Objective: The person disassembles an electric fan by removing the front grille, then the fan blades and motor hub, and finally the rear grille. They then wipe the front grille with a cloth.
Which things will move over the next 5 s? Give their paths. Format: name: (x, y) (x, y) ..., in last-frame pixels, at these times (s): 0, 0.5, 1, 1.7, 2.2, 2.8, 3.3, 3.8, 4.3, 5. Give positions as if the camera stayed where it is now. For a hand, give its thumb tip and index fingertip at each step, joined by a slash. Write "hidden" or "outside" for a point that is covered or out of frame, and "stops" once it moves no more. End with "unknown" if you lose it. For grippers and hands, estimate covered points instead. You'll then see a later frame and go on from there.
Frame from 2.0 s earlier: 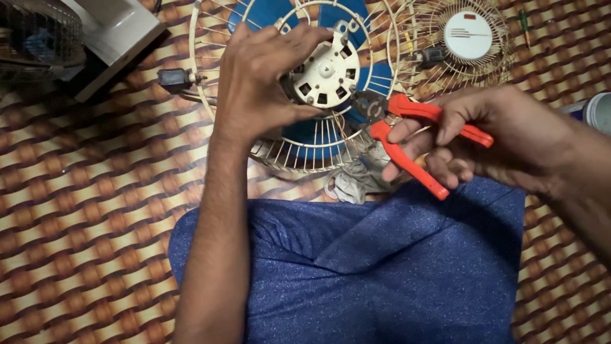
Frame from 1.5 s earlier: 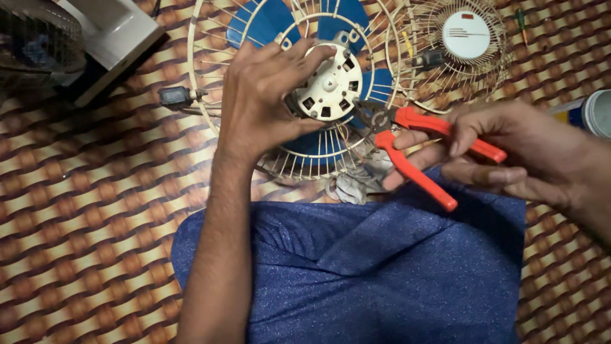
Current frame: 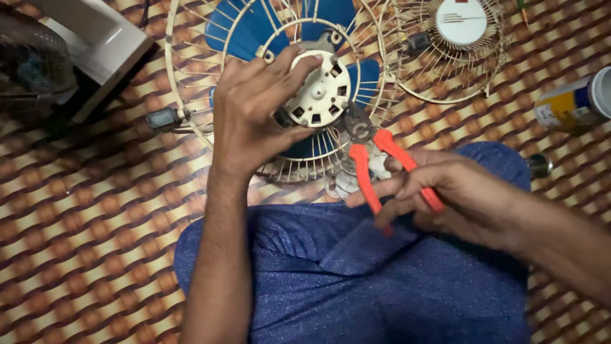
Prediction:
red-handled pliers: (380, 162) (389, 162) (389, 163) (403, 149) (462, 147) (395, 131) (414, 134) stops
left hand: (321, 127)/(317, 55) (326, 128)/(320, 56) (327, 134)/(313, 62) (318, 138)/(313, 64) (320, 129)/(295, 59) (323, 133)/(304, 58) (312, 134)/(299, 63) (311, 134)/(299, 62) (310, 133)/(301, 57) (324, 127)/(306, 59)
right hand: (405, 191)/(390, 174) (398, 149)/(375, 193) (394, 145)/(359, 168) (406, 171)/(421, 181) (478, 171)/(495, 150) (401, 138)/(413, 116) (337, 115)/(344, 102) (341, 111)/(346, 104) (338, 114)/(347, 102) (337, 119)/(349, 103)

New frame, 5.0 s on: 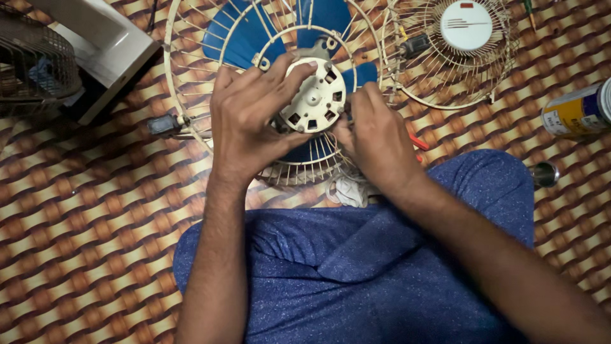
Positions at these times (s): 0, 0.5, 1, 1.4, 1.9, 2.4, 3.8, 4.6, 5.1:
fan head with motor, blue blades and rear grille: (300, 81) (305, 83) (303, 81) (300, 80) (294, 75) (290, 74) (288, 65) (292, 70) (295, 69)
left hand: (327, 131)/(310, 64) (313, 138)/(315, 68) (308, 139)/(314, 70) (302, 140)/(299, 77) (300, 135)/(303, 84) (294, 142)/(289, 80) (306, 138)/(303, 89) (297, 121)/(305, 84) (289, 112)/(310, 83)
right hand: (341, 123)/(353, 107) (342, 128)/(353, 109) (355, 113)/(364, 108) (400, 76)/(400, 61) (301, 132)/(322, 64) (312, 115)/(319, 71) (321, 112)/(334, 67) (308, 151)/(331, 98) (336, 124)/(330, 126)

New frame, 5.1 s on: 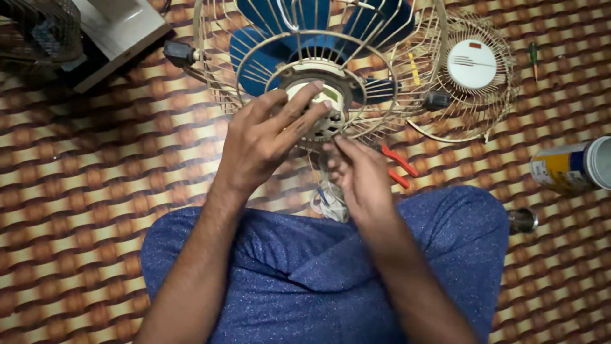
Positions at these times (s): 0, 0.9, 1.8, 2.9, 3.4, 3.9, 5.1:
fan head with motor, blue blades and rear grille: (315, 83) (316, 82) (317, 86) (314, 85) (320, 92) (318, 94) (340, 92)
left hand: (301, 123)/(327, 100) (308, 122)/(323, 99) (305, 127)/(320, 103) (299, 128)/(318, 104) (293, 132)/(313, 107) (295, 129)/(312, 109) (293, 114)/(335, 77)
right hand: (343, 140)/(337, 141) (345, 126)/(338, 127) (344, 119)/(340, 128) (462, 70)/(419, 61) (400, 97)/(376, 101) (395, 110)/(359, 102) (399, 126)/(339, 90)

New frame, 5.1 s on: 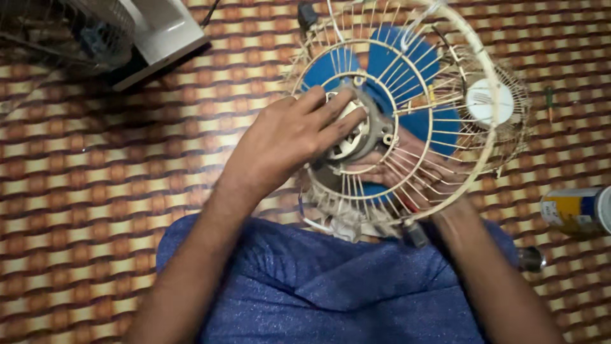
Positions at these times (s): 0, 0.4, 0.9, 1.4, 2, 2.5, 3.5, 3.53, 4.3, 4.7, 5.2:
fan head with motor, blue blades and rear grille: (363, 119) (358, 145) (341, 140) (335, 149) (336, 149) (335, 150) (337, 151) (337, 151) (337, 144) (334, 150) (331, 152)
left hand: (317, 136)/(360, 107) (329, 155)/(372, 130) (313, 191)/(316, 176) (322, 191)/(315, 187) (327, 193)/(317, 191) (327, 190)/(314, 187) (314, 193)/(310, 185) (313, 194)/(310, 185) (308, 201)/(320, 184) (313, 201)/(320, 188) (318, 194)/(316, 188)
right hand: (419, 157)/(360, 117) (402, 173)/(364, 148) (394, 168)/(358, 146) (395, 190)/(348, 158) (383, 181)/(338, 162) (384, 178)/(341, 156) (382, 185)/(344, 155) (380, 187)/(343, 153) (373, 179)/(343, 151) (370, 207)/(338, 153) (365, 211)/(339, 151)

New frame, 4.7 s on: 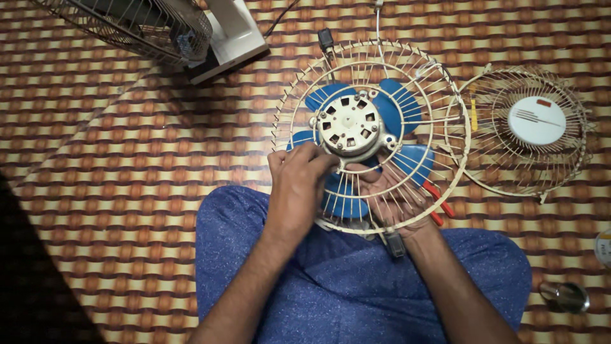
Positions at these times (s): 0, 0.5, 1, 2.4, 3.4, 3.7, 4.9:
left hand: (330, 171)/(337, 160) (336, 166)/(334, 161) (336, 164)/(329, 157) (337, 155)/(329, 154) (333, 166)/(335, 160) (335, 162)/(331, 158) (329, 162)/(328, 154)
right hand: (385, 186)/(364, 139) (378, 188)/(365, 137) (391, 178)/(361, 147) (385, 168)/(353, 147) (384, 164)/(357, 146) (392, 179)/(364, 148) (380, 176)/(356, 149)

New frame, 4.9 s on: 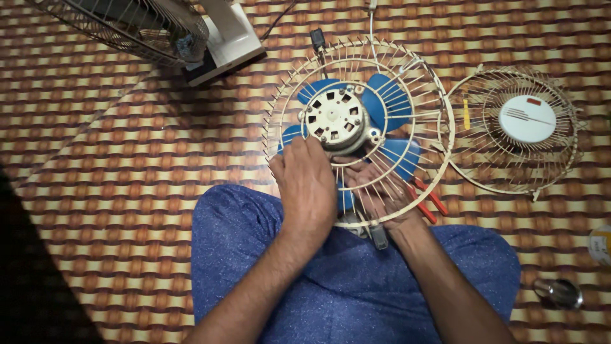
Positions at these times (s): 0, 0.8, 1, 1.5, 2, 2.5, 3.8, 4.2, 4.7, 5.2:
right hand: (369, 172)/(347, 146) (369, 167)/(353, 132) (362, 182)/(353, 133) (372, 158)/(347, 138) (372, 167)/(341, 145) (364, 176)/(344, 141) (350, 165)/(338, 146) (365, 159)/(349, 135) (363, 172)/(348, 139) (361, 164)/(347, 142)

